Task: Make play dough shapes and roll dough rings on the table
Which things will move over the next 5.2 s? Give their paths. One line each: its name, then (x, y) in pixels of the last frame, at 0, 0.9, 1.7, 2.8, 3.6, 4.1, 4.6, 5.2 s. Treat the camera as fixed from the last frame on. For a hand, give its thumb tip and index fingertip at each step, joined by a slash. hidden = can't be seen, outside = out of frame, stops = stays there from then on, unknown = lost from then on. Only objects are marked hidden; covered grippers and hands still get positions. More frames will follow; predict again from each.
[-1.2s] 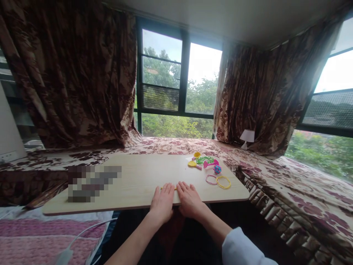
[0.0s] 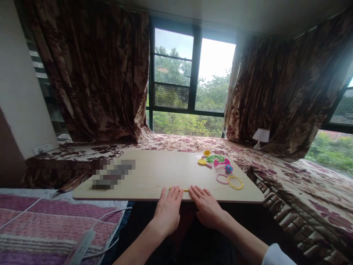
yellow play dough strand: (186, 190) (190, 186) (189, 190) (184, 181) stops
left hand: (178, 210)/(185, 188) (185, 208)/(189, 185) (182, 213)/(188, 188) (170, 202)/(176, 177) (172, 209)/(178, 185) (171, 206)/(179, 186) (174, 202)/(181, 183) (173, 202)/(181, 181)
right hand: (199, 210)/(189, 187) (204, 207)/(193, 184) (203, 214)/(194, 187) (202, 201)/(193, 180) (198, 212)/(189, 184) (201, 213)/(190, 185) (200, 209)/(190, 183) (200, 204)/(190, 181)

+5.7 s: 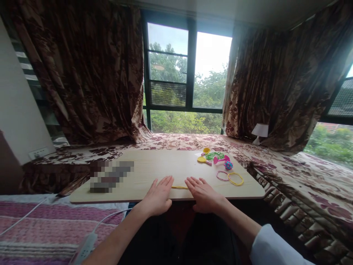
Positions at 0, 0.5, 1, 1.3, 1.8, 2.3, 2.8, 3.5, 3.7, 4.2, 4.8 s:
yellow play dough strand: (180, 187) (176, 186) (176, 187) (176, 190) (179, 187) (180, 191) (182, 187) (187, 186) (192, 186) stops
left hand: (167, 202)/(175, 181) (165, 208)/(173, 186) (163, 207)/(172, 185) (158, 214)/(171, 190) (170, 209)/(177, 188) (167, 207)/(177, 188) (170, 207)/(179, 188) (174, 204)/(183, 186) (178, 203)/(184, 183) (179, 199)/(187, 185) (177, 183)/(181, 182)
right hand: (196, 209)/(185, 182) (192, 210)/(180, 186) (192, 208)/(181, 185) (194, 214)/(181, 190) (194, 208)/(182, 187) (198, 210)/(184, 189) (197, 212)/(186, 189) (205, 206)/(192, 185) (215, 202)/(203, 182) (215, 199)/(202, 188) (214, 189)/(205, 183)

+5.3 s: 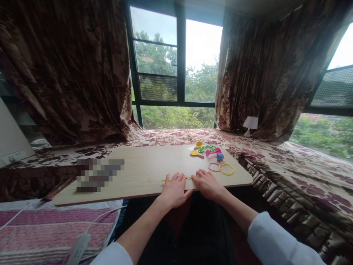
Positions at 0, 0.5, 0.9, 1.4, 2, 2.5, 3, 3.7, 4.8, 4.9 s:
yellow play dough strand: (188, 177) (188, 179) (188, 180) (187, 181) (190, 181) (180, 181) (178, 171) (162, 203) (167, 218) (167, 218)
left hand: (191, 192)/(187, 178) (190, 197)/(187, 180) (189, 195)/(187, 179) (187, 197)/(186, 179) (186, 198)/(190, 181) (166, 183)/(170, 178) (163, 177)/(165, 177) (145, 192)/(145, 186) (166, 199)/(169, 196) (166, 200)/(170, 196)
right hand: (198, 187)/(193, 180) (197, 183)/(193, 179) (197, 184)/(192, 180) (200, 186)/(192, 180) (199, 186)/(193, 181) (202, 181)/(197, 181) (198, 175)/(196, 176) (185, 199)/(183, 198) (174, 201)/(170, 195) (174, 199)/(169, 200)

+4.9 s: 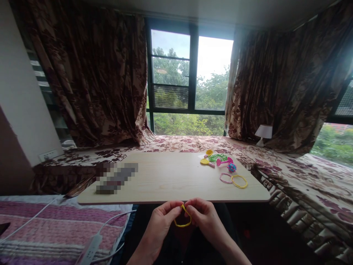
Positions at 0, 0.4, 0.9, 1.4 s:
left hand: (181, 208)/(184, 204) (182, 208)/(186, 209) (183, 208)/(184, 211) (183, 207)/(185, 215)
right hand: (188, 207)/(184, 207) (190, 206)/(185, 205) (186, 213)/(183, 214) (188, 212)/(187, 219)

